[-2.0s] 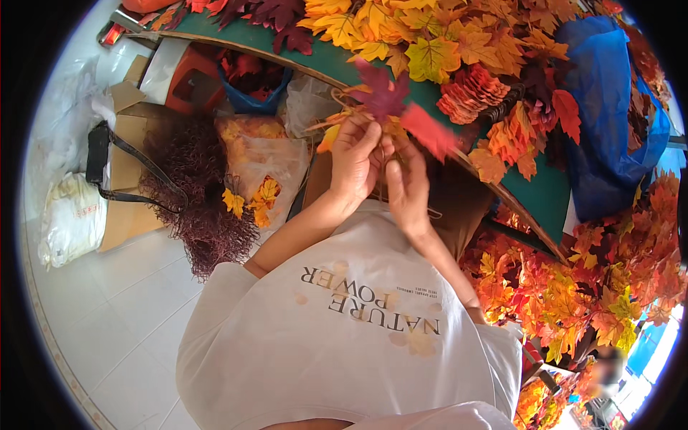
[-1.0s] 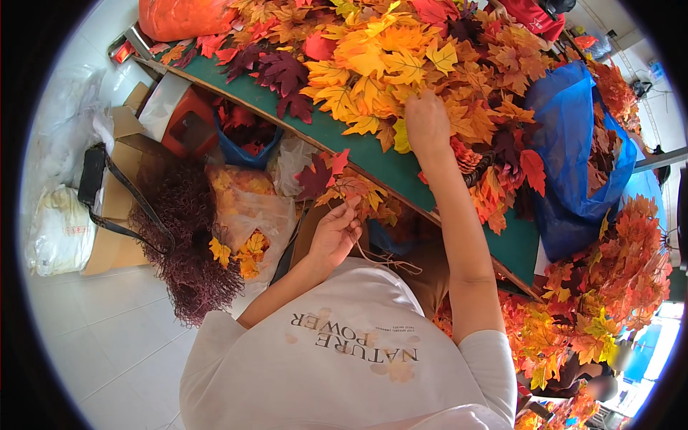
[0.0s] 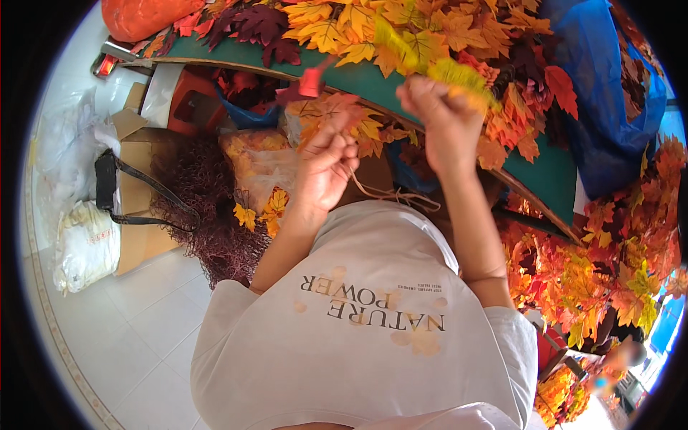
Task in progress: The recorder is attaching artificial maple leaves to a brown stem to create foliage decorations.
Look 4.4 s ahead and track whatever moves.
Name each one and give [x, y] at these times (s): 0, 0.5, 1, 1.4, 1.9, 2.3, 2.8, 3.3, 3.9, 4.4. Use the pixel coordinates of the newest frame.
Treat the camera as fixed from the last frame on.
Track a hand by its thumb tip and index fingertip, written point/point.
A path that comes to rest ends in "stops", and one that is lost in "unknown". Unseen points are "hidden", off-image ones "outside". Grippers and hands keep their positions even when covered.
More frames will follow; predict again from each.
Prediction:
brown stem with maple leaves: [339, 140] [369, 121] stops
yellow-green maple leaf sprig: [435, 67] [424, 112] [419, 110] [423, 115] [416, 119] [416, 120] [419, 123] stops
left hand: [336, 139]/[340, 115] [388, 138]/[379, 105] [391, 135]/[381, 104] [390, 137]/[380, 106] [387, 137]/[376, 105] [385, 139]/[376, 109] [386, 141]/[378, 111] [385, 138]/[377, 110] [384, 140]/[376, 111] [387, 141]/[381, 114]
right hand: [421, 85]/[417, 78] [404, 128]/[407, 117] [402, 127]/[407, 117] [399, 130]/[406, 119] [401, 131]/[398, 124] stops

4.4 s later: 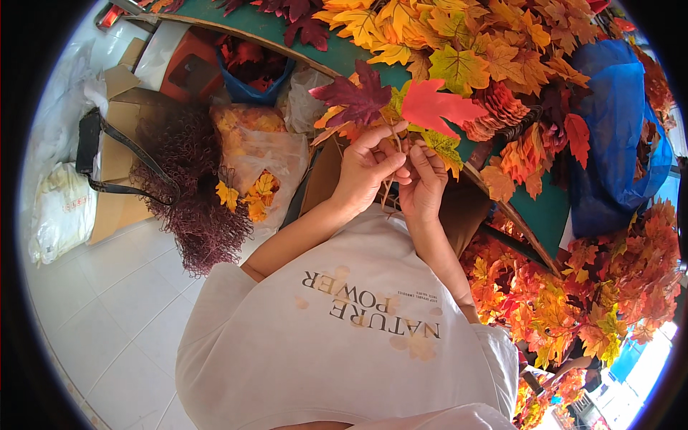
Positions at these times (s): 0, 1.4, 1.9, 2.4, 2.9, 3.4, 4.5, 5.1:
brown stem with maple leaves: [391, 129] [385, 132] [386, 131] [387, 133] [384, 132] [386, 133] [375, 132] [382, 133]
left hand: [405, 156]/[403, 124] [400, 157]/[395, 123] [401, 158]/[396, 124] [400, 160]/[397, 126] [397, 155]/[394, 130] [398, 156]/[397, 132] [392, 151]/[389, 133] [394, 159]/[394, 142]
right hand: [420, 149]/[418, 141] [418, 150]/[414, 144] [418, 150]/[418, 143] [414, 152]/[412, 147] [416, 151]/[418, 144] [415, 152]/[413, 148] [404, 154]/[406, 144] [421, 151]/[417, 146]

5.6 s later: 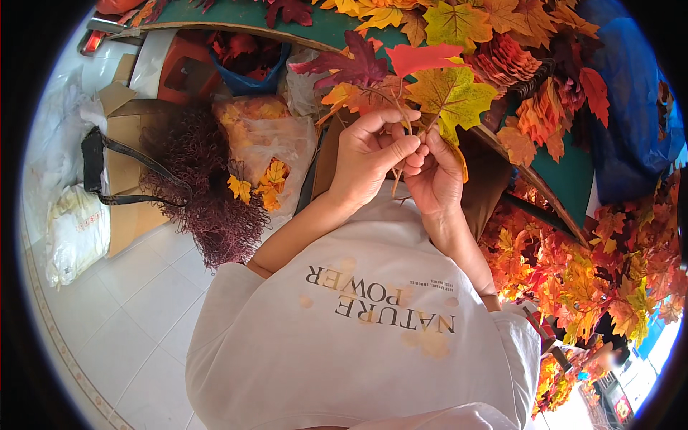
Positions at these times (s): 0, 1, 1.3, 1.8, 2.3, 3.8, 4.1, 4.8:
brown stem with maple leaves: [396, 110] [404, 109] [398, 112] [366, 126] [362, 123] [414, 120] [404, 105] [421, 94]
yellow-green maple leaf sprig: [449, 102] [451, 115] [448, 137] [420, 134] [348, 72] [360, 79] [361, 77] [392, 71]
orange maple leaf sprig: hidden hidden hidden hidden hidden hidden [570, 63] [558, 96]
left hand: [414, 139]/[412, 112] [414, 138]/[416, 114] [407, 141]/[415, 126] [380, 124]/[382, 118] [372, 134]/[386, 124] [415, 141]/[418, 141] [432, 129]/[443, 113] [476, 139]/[479, 111]
right hand: [438, 131]/[429, 133] [429, 133]/[425, 131] [421, 143]/[412, 140] [392, 139]/[389, 124] [405, 149]/[405, 127] [558, 77]/[554, 53] [574, 66]/[568, 51] [538, 112]/[537, 105]

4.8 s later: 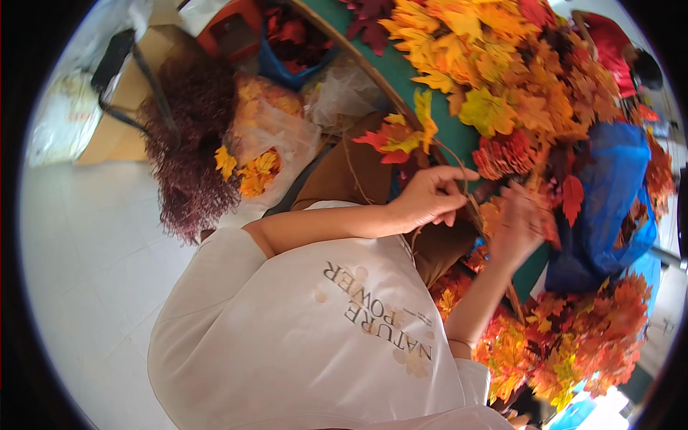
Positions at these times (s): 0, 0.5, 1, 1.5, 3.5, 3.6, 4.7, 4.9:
brown stem with maple leaves: [435, 150] [433, 154] [433, 154] [433, 152] [402, 174] [404, 175] [353, 121] [358, 122]
yellow-green maple leaf sprig: [421, 123] [411, 122] [413, 123] [413, 122] [396, 123] [397, 122] hidden hidden
orange maple leaf sprig: [540, 188] [484, 172] [487, 177] [484, 175] [421, 180] [424, 180] [347, 84] [332, 101]
red and purple maple leaf sprig: [565, 191] [565, 191] [565, 191] [565, 191] [566, 170] [568, 166] [586, 177] [514, 152]
left hand: [465, 200]/[474, 180] [463, 196]/[472, 170] [460, 199]/[470, 170] [459, 198]/[471, 169] [403, 179]/[401, 189] [404, 180]/[403, 189] [312, 120]/[315, 111] [318, 137]/[322, 133]
right hand: [519, 195]/[520, 189] [470, 194]/[480, 187] [472, 195]/[480, 189] [469, 195]/[475, 188] [573, 177]/[574, 176] [576, 172]/[577, 174] [583, 240]/[586, 227] [515, 198]/[519, 198]

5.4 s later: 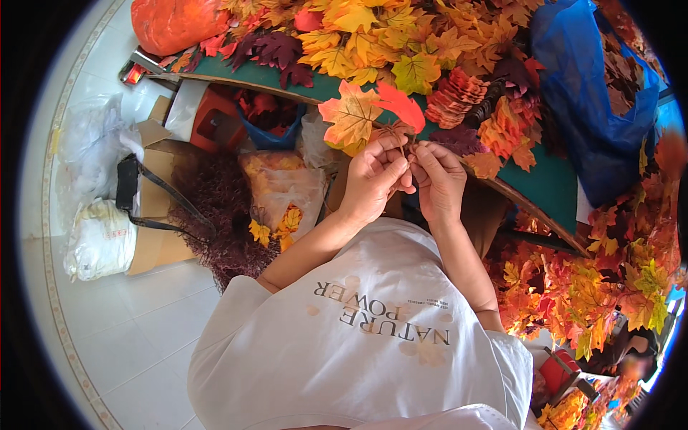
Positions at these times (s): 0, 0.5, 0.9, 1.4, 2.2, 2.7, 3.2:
brown stem with maple leaves: [385, 140] [391, 132] [393, 130] [392, 131] [377, 135] [366, 134] [348, 147]
orange maple leaf sprig: [353, 115] [361, 102] [364, 101] [364, 102] [346, 107] [338, 112] [324, 100]
red and purple maple leaf sprig: [424, 121] [432, 119] [434, 118] [435, 117] [416, 115] [405, 119] [370, 132]
left hand: [403, 158]/[406, 140] [412, 147]/[414, 129] [415, 147]/[416, 130] [416, 145]/[416, 129] [403, 147]/[396, 140] [389, 145]/[385, 139] [351, 166]/[352, 159]
right hand: [423, 150]/[422, 144] [431, 146]/[430, 140] [434, 145]/[432, 139] [435, 142]/[430, 137] [410, 148]/[412, 146] [395, 153]/[399, 153] [606, 61]/[602, 54]

